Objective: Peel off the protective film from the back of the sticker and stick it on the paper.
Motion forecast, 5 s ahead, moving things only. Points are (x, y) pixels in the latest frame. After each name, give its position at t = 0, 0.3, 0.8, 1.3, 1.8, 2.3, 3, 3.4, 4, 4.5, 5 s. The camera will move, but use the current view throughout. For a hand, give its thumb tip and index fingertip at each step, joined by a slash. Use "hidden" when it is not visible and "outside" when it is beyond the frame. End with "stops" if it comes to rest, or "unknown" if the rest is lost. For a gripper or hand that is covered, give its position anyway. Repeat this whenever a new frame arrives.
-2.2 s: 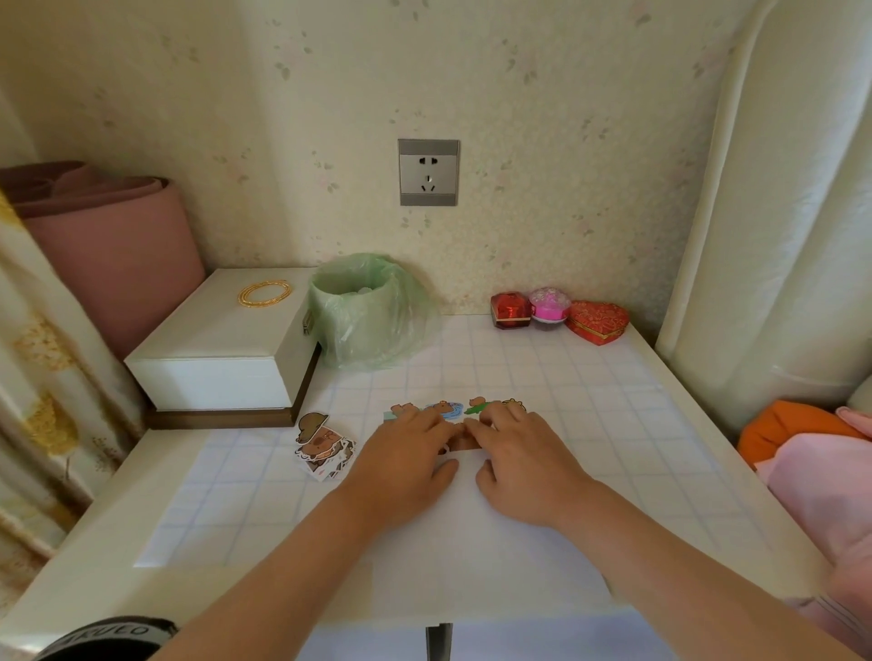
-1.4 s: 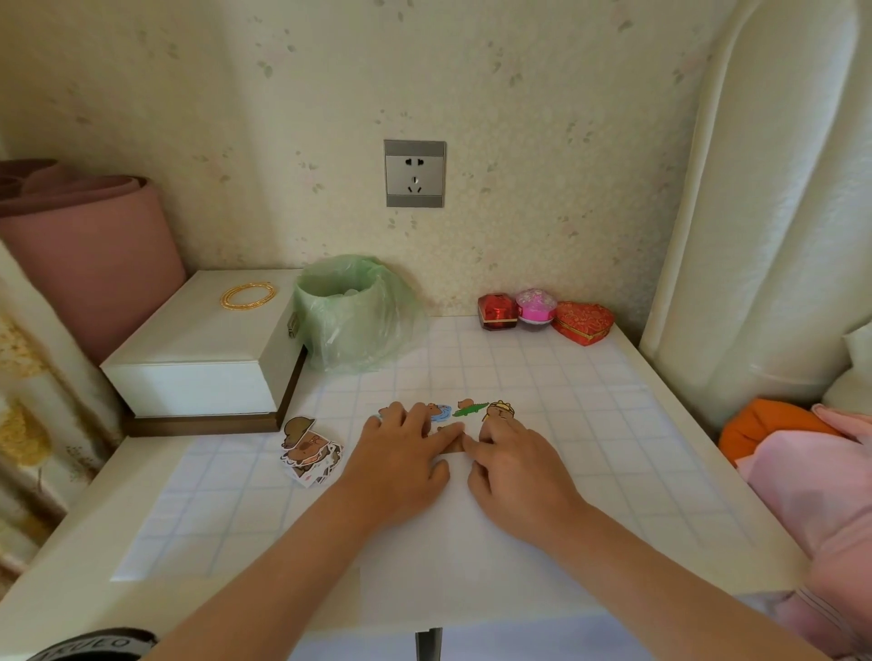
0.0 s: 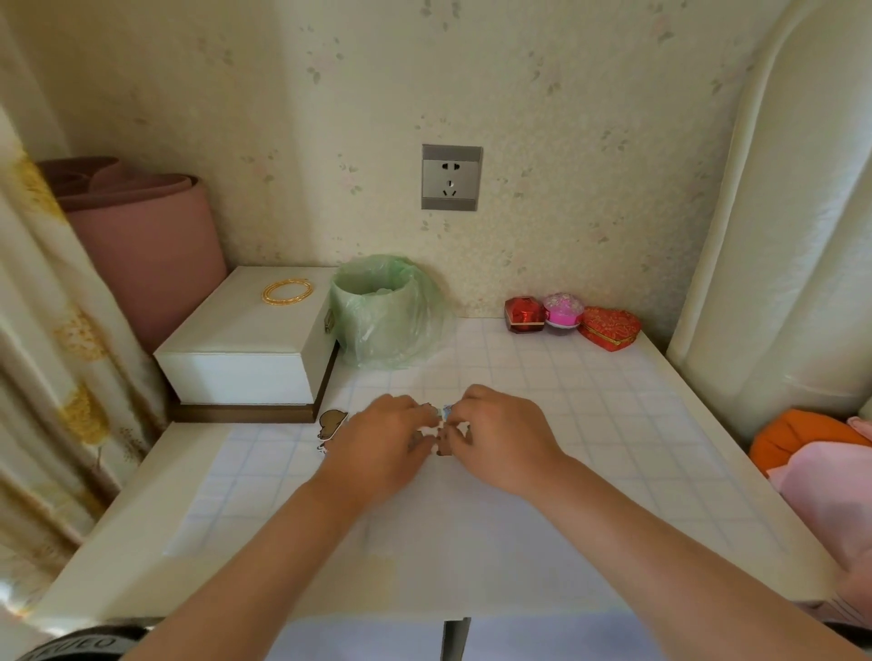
olive-brown capybara sticker: (331, 423) (331, 423) (329, 422) (332, 411) (396, 388) (428, 391) (423, 399) (425, 396) (431, 384) stops
left hand: (431, 430)/(442, 421) (324, 409)/(303, 434) (320, 426)/(308, 443) (331, 410)/(321, 418) (376, 391)/(378, 379) (437, 385)/(431, 370) (428, 382)/(428, 384) (432, 378)/(435, 384) (438, 365)/(446, 374) (437, 373)/(441, 378) (439, 374)/(443, 380)
right hand: (451, 424)/(449, 430) (378, 413)/(363, 401) (338, 421)/(334, 408) (347, 406)/(341, 421) (406, 395)/(399, 386) (441, 385)/(433, 382) (439, 380)/(438, 385) (444, 378)/(441, 386) (450, 361)/(446, 379) (451, 369)/(442, 378) (450, 372)/(440, 386)

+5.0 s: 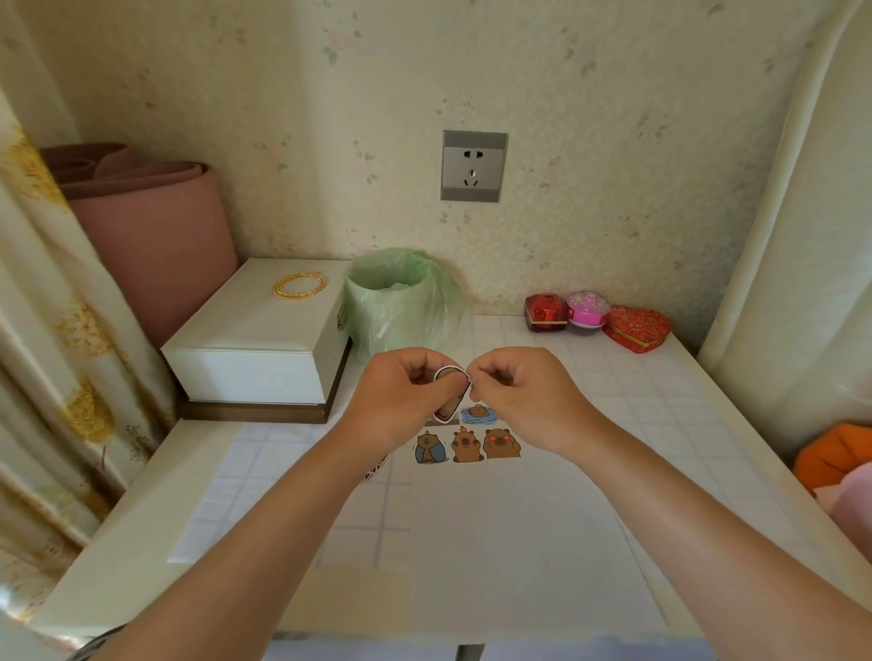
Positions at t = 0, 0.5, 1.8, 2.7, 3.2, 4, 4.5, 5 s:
olive-brown capybara sticker: (451, 394) (447, 379) (448, 375) (361, 322) (375, 323) (474, 403) (481, 396) (506, 398)
white backing film of the brown sticker: hidden hidden (454, 375) (398, 261) hidden hidden hidden hidden
left hand: (460, 378)/(465, 384) (454, 364)/(439, 357) (443, 379)/(446, 386) (327, 322)/(334, 333) (345, 322)/(347, 333) (456, 385)/(441, 391) (459, 391)/(475, 386) (489, 401)/(493, 409)
right hand: (473, 376)/(462, 391) (472, 365)/(459, 382) (464, 364)/(457, 384) (416, 255)/(408, 267) (400, 263)/(393, 273) (479, 385)/(476, 391) (507, 404)/(494, 396) (526, 388)/(518, 378)

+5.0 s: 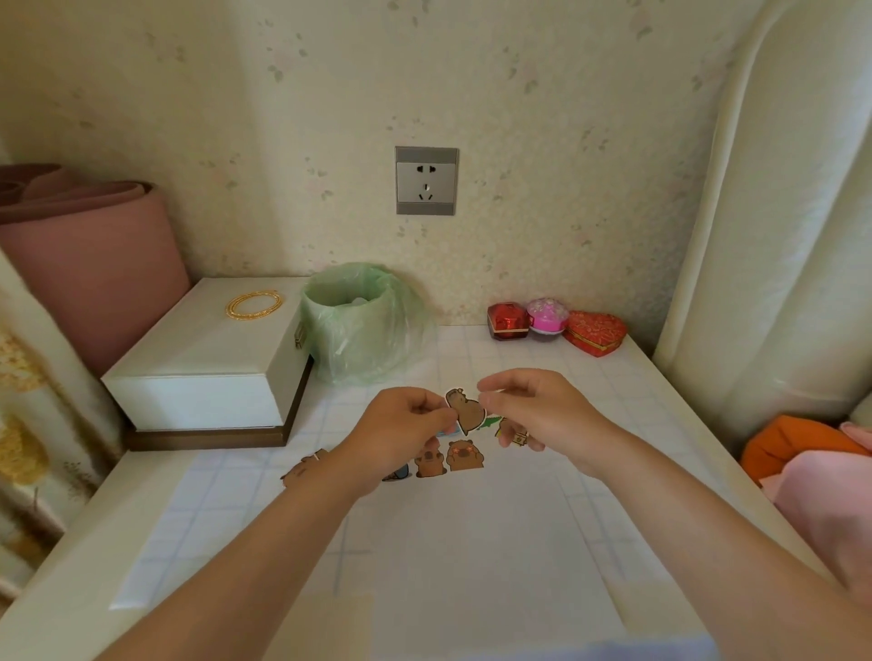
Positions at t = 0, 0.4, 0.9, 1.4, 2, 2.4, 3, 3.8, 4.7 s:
olive-brown capybara sticker: (466, 410) (491, 409) (509, 452) (498, 452) (497, 452) (500, 456) (504, 458) stops
left hand: (449, 415)/(453, 422) (471, 413)/(480, 421) (484, 456)/(474, 425) (480, 474)/(475, 429) (480, 473)/(485, 431) (476, 468)/(494, 441) (486, 480)/(513, 456) (495, 484)/(484, 490) (486, 474)/(485, 460)
right hand: (484, 399)/(477, 390) (508, 405)/(503, 409) (519, 447)/(525, 457) (507, 444)/(516, 457) (507, 445)/(514, 452) (507, 452)/(513, 450) (542, 426)/(537, 430) (530, 465)/(511, 450) (539, 494)/(513, 495)

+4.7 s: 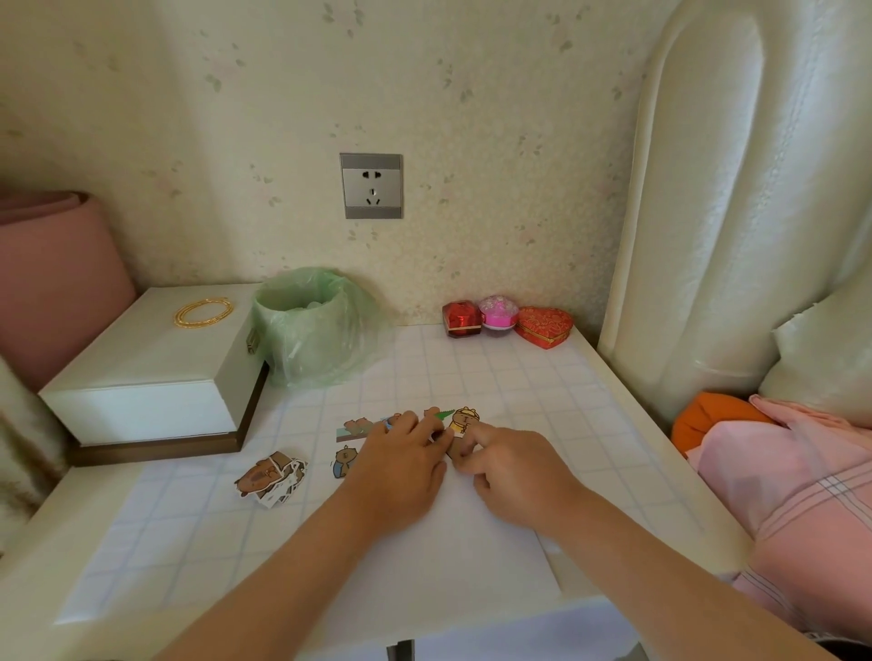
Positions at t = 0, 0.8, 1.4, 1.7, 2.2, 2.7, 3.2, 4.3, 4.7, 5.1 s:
reddish-brown capybara sticker: (259, 476) (259, 476) (259, 476) (259, 476) (259, 476) (259, 476) (259, 476) (226, 478) (221, 485) (218, 484)
white-hooded capybara sticker: hidden hidden hidden hidden hidden hidden hidden hidden (266, 479) (269, 462)
left hand: (436, 464)/(438, 451) (442, 479)/(456, 449) (446, 483)/(453, 451) (455, 470)/(444, 428) (461, 465)/(454, 427) (463, 464)/(454, 425) (413, 438)/(421, 411) (223, 472)/(224, 470) (252, 483)/(254, 458) (237, 492)/(250, 465)
right hand: (487, 479)/(463, 482) (481, 461)/(456, 453) (481, 452)/(466, 438) (480, 449)/(466, 446) (481, 449)/(469, 438) (484, 445)/(470, 439) (420, 431)/(409, 418) (277, 471)/(274, 453) (272, 482)/(263, 453) (284, 469)/(285, 460)

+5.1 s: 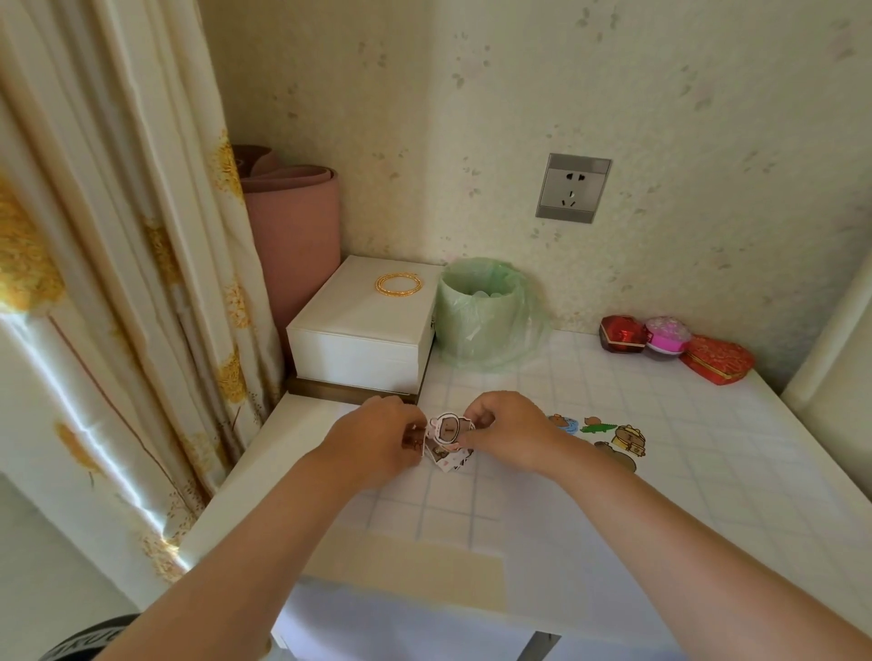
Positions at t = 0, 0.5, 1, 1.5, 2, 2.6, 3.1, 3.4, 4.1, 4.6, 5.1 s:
orange and green capybara sticker: hidden (442, 434) (441, 411) (493, 413) (549, 398) (562, 397) stops
white-hooded capybara sticker: (448, 429) (458, 404) (454, 435) stops
left hand: (419, 448)/(428, 428) (439, 427)/(437, 414) (432, 415)/(431, 404) (493, 405)/(487, 392) (552, 380)/(548, 381) (574, 377)/(573, 385) (570, 378)/(573, 382) (574, 373)/(573, 376) (573, 375)/(575, 380) (573, 384)/(577, 389) (573, 376)/(576, 379)
right hand: (460, 440)/(462, 431) (463, 424)/(463, 433) (467, 425)/(472, 415) (507, 397)/(502, 403) (563, 387)/(559, 387) (581, 385)/(572, 391) (579, 382)/(568, 393) (584, 378)/(571, 385) (582, 382)/(572, 391) (587, 384)/(578, 403) (589, 379)/(579, 400)

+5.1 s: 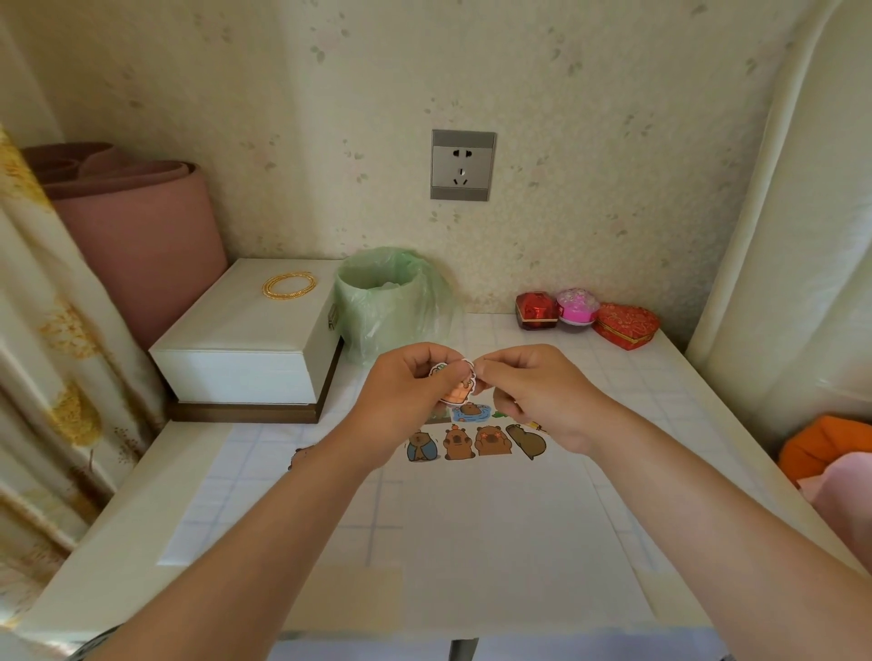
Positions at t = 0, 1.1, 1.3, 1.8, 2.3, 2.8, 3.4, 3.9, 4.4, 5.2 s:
orange and green capybara sticker: (456, 387) (448, 372) (437, 373) (383, 349) (306, 326) (332, 332) (433, 356) (477, 364) (522, 371) (564, 441)
white backing film of the orange sticker: hidden (452, 373) (442, 375) (410, 346) (372, 264) hidden hidden hidden hidden hidden
left hand: (462, 365)/(467, 367) (445, 363)/(450, 370) (432, 366)/(436, 375) (353, 349)/(355, 366) (282, 338)/(289, 347) (309, 334)/(318, 353) (425, 356)/(421, 372) (457, 369)/(460, 374) (505, 380)/(506, 380) (548, 443)/(542, 436)
right hand: (480, 365)/(471, 389) (457, 361)/(448, 380) (443, 362)/(433, 375) (433, 338)/(426, 356) (385, 257)/(396, 279) (359, 306)/(344, 302) (449, 357)/(447, 357) (493, 364)/(488, 362) (538, 373)/(533, 370) (580, 429)/(575, 436)

